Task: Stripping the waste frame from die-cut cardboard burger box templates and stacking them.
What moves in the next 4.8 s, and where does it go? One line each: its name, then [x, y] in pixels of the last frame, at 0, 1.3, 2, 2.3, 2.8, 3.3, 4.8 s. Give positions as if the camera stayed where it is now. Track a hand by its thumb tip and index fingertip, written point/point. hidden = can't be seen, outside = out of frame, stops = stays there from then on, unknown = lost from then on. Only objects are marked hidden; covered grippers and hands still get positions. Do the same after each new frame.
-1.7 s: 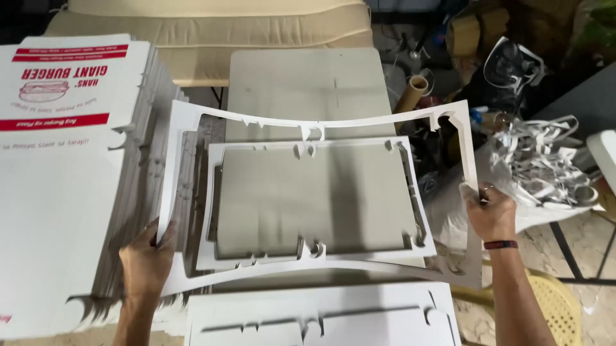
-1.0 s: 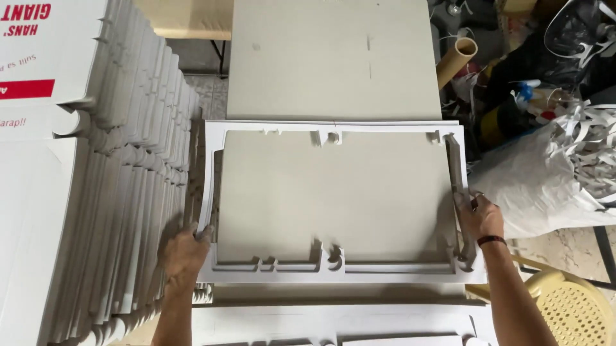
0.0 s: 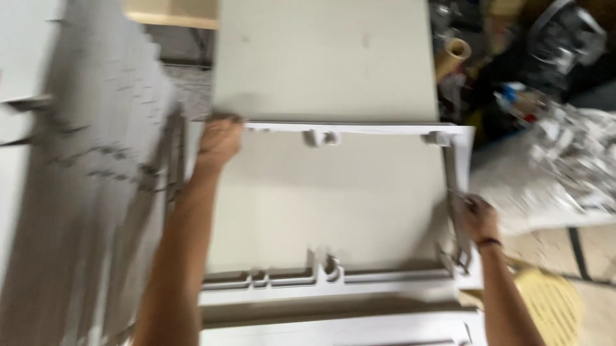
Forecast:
left hand: [235, 133]/[236, 132] [225, 126]/[227, 123] [234, 317]/[242, 271] [217, 289]/[238, 277] [241, 207]/[240, 183] [342, 131]/[351, 131] [251, 329]/[240, 307]
right hand: [464, 204]/[465, 197] [456, 196]/[461, 193] [418, 279]/[418, 278] [420, 279]/[418, 277] [389, 301]/[388, 273] [384, 292]/[386, 274] [426, 282]/[432, 263]

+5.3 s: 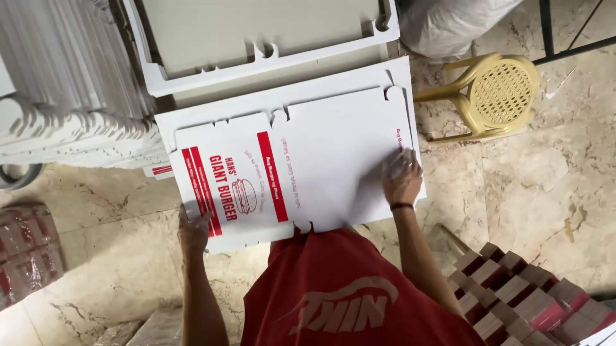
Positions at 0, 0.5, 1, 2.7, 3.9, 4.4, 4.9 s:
printed burger box template with notched edges: [294, 171] [273, 205] [150, 212] outside stops
rectangular printed die-cut cardboard sheet: [289, 99] [289, 99] hidden [295, 149] [309, 150] [290, 160] [282, 162]
left hand: [217, 208]/[187, 201] [175, 220]/[166, 219] outside [147, 221]/[135, 213] [196, 218]/[180, 212] [160, 274]/[173, 235] [207, 245]/[217, 228]
right hand: [387, 163]/[406, 150] [376, 175]/[390, 166] [384, 212]/[382, 197] [375, 181]/[376, 180] [416, 169]/[421, 169] [413, 168]/[420, 168] [403, 212]/[380, 220]

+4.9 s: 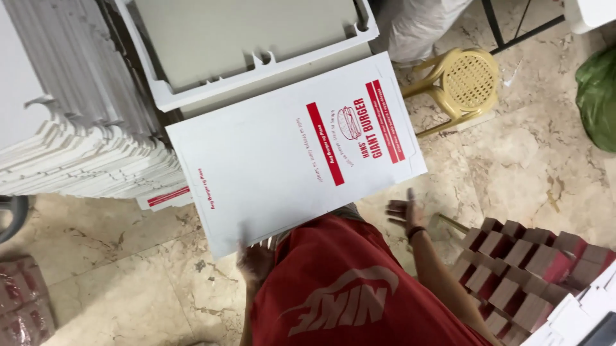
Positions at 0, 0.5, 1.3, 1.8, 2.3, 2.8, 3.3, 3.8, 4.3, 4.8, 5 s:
rectangular printed die-cut cardboard sheet: [298, 154] [302, 156] [307, 154] [296, 159] [301, 164] [295, 166] [318, 157] [316, 152] [306, 166] [308, 162] [315, 158]
left hand: [238, 244]/[244, 226] [281, 216]/[283, 211] [282, 214]/[289, 212] [266, 240]/[264, 232] [337, 195]/[327, 193] [396, 157]/[368, 125] [270, 185]/[243, 181] [235, 239]/[212, 247] [316, 160]/[301, 133] [353, 136]/[353, 101] [353, 136]/[354, 101]
right hand: [414, 187]/[393, 201] [434, 171]/[398, 181] [433, 160]/[411, 159] [405, 175]/[401, 174] [418, 173]/[409, 167] [418, 173]/[408, 193] [429, 183]/[423, 180] [396, 95]/[397, 101] [382, 55]/[380, 64] [356, 81]/[376, 80] [362, 82]/[374, 79]

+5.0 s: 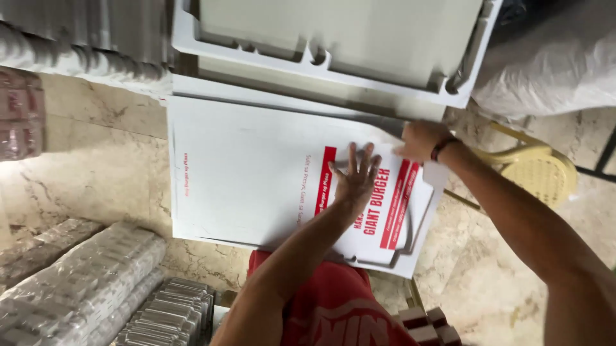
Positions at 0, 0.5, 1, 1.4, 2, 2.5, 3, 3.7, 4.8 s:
rectangular printed die-cut cardboard sheet: [303, 183] [304, 181] [294, 181] [292, 185] [313, 181] [308, 184] [309, 186] [309, 189] [313, 197]
left hand: [352, 190]/[378, 157] [356, 185]/[376, 150] [289, 122]/[291, 104] [273, 167]/[294, 145] [285, 250]/[316, 253] [305, 249]/[323, 243] [284, 234]/[322, 236] [295, 237]/[333, 229] [281, 232]/[313, 219]
right hand: [396, 148]/[412, 151] [410, 145]/[428, 122] [337, 252]/[335, 249] [307, 245]/[304, 251] [311, 249]/[306, 251] [305, 248]/[306, 248] [305, 240]/[309, 240] [301, 243]/[289, 259] [293, 258]/[280, 269]

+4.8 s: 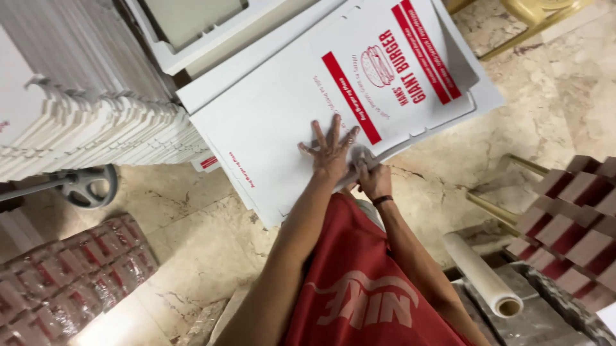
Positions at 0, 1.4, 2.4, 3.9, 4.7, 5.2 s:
rectangular printed die-cut cardboard sheet: [337, 104] [312, 129] [302, 138] [320, 137] [316, 168] [328, 86]
left hand: [338, 163]/[355, 129] [263, 207]/[284, 174] [262, 199]/[285, 166] [263, 83]/[252, 82] [323, 117]/[329, 100] [179, 88]/[199, 76]
right hand: [358, 164]/[354, 184] [275, 221]/[279, 229] [253, 216]/[253, 216] [303, 210]/[304, 209] [311, 236]/[306, 242] [497, 189]/[507, 194]

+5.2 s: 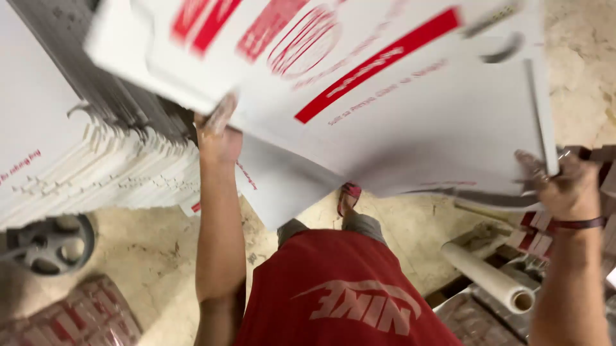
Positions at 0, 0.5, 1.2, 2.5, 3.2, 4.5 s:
rectangular printed die-cut cardboard sheet: [361, 91] [348, 149] [325, 153] [336, 130] stops
left hand: [218, 108]/[237, 96] [301, 231]/[297, 221] [302, 219]/[301, 214] [244, 115]/[246, 118] [245, 118]/[247, 118] [262, 109]/[262, 107]
right hand: [517, 162]/[526, 165] [418, 57]/[422, 47] [443, 17]/outside [448, 117]/[456, 119] stops

